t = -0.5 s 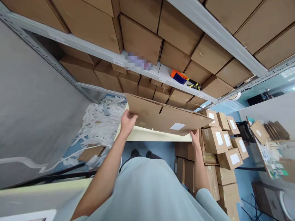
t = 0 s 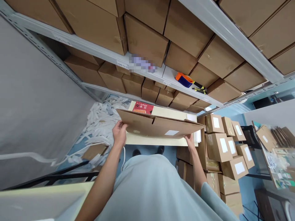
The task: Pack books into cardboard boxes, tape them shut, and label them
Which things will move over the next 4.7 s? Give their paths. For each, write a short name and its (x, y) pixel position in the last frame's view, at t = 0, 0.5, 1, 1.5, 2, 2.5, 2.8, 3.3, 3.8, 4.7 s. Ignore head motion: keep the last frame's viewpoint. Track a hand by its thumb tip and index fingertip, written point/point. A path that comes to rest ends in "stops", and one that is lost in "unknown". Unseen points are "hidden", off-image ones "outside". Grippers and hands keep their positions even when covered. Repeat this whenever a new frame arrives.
brown cardboard box with white label: (157, 126) (164, 128) (172, 126) (173, 124) (173, 125) (171, 127) (170, 126) (170, 127) (171, 123) (175, 119)
left hand: (128, 124)/(126, 122) (142, 123)/(139, 124) (157, 130)/(154, 126) (163, 126)/(159, 119) (166, 124)/(164, 126) (167, 121)/(163, 120) (167, 120)/(164, 118) (167, 119)/(163, 112) (168, 113)/(165, 108) (173, 103)/(177, 99)
right hand: (184, 135)/(186, 131) (193, 133)/(189, 134) (203, 126)/(201, 130) (201, 130)/(199, 125) (198, 124)/(191, 127) (195, 121)/(193, 122) (189, 120)/(189, 123) (189, 120)/(189, 123) (191, 116)/(190, 118) (191, 103)/(189, 105)

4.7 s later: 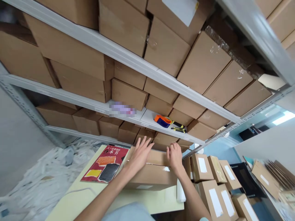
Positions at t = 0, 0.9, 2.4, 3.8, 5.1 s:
orange and blue tape dispenser: (163, 121) (160, 122) (129, 184) (159, 163) (193, 168)
left hand: (148, 149)/(154, 144) (146, 145)/(148, 140) (111, 169)/(113, 171) (121, 164)/(118, 167) (144, 168)/(136, 152)
right hand: (169, 147)/(168, 149) (157, 129)/(158, 125) (117, 195)/(128, 191) (156, 164)/(165, 166) (194, 169)/(197, 176)

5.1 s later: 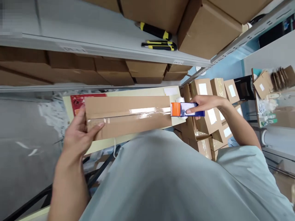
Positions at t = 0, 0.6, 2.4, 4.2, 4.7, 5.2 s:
brown cardboard box with white label: (128, 117) (134, 114) (133, 120) (135, 119) (121, 117) (129, 121)
orange and blue tape dispenser: (185, 109) (191, 110) (91, 20) (102, 24) stops
left hand: (110, 123)/(88, 101) (120, 120)/(100, 101) (98, 69)/(78, 25) unknown
right hand: (185, 117)/(191, 117) (195, 113)/(198, 114) (100, 28)/(94, 17) (172, 110)/(169, 103) (165, 128)/(169, 116) (158, 123)/(162, 118)

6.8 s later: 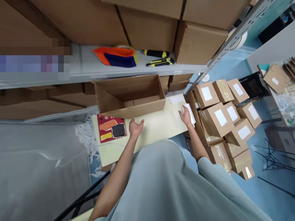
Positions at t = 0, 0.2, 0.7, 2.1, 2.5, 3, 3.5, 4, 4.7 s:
white roll of packing wrap: (189, 114) (188, 111) (189, 110) (171, 121) (183, 113) (187, 112) (189, 117) stops
red book: (112, 127) (112, 127) (112, 127) (112, 127) (112, 127) (112, 127) (112, 125) (112, 125) (126, 142)
translucent sheet of packing wrap: hidden (176, 116) (178, 117) hidden (140, 127) (144, 127) (143, 128) (139, 131) (144, 134)
left hand: (147, 119)/(139, 119) (166, 119)/(162, 121) (171, 121)/(171, 121) unknown
right hand: (179, 111)/(181, 106) (186, 116)/(191, 111) (188, 117)/(194, 111) (173, 121)/(178, 116) (181, 118)/(186, 112) (187, 117)/(191, 111) (141, 136)/(138, 131) (117, 140)/(116, 138) (128, 139)/(132, 138)

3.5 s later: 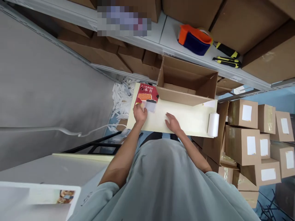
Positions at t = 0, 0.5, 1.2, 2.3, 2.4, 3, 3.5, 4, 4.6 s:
red book: (147, 98) (147, 98) (153, 119) (153, 114) (152, 114) (163, 113) (174, 117) stops
translucent sheet of packing wrap: (168, 114) (165, 115) (172, 120) (172, 120) (162, 117) (164, 115) (178, 116) (180, 116) (175, 116)
right hand: (166, 120)/(165, 114) (145, 113)/(145, 110) (157, 117)/(159, 118) (160, 117)/(162, 113) (157, 119)/(158, 115) (157, 126)/(161, 122) (182, 125)/(180, 125) (187, 125)/(186, 123) (224, 69)/(223, 60)

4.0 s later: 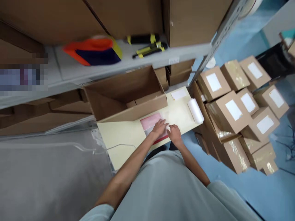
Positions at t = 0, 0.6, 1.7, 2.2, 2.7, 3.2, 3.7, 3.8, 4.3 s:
yellow and black utility knife: (150, 50) (142, 47) (178, 125) (164, 116) (165, 119) (172, 130) (183, 136) (188, 124) (142, 45)
left hand: (166, 127)/(169, 125) (127, 62)/(136, 60) (165, 124)/(163, 116) (165, 124)/(165, 115) (165, 124)/(165, 117) (167, 123)/(165, 116) unknown
right hand: (168, 129)/(168, 126) (150, 57)/(142, 48) (175, 127)/(178, 124) (166, 120)/(164, 115) (167, 122)/(165, 119) (174, 135)/(172, 130) (184, 140)/(183, 133) (186, 128)/(187, 122) (149, 49)/(145, 44)

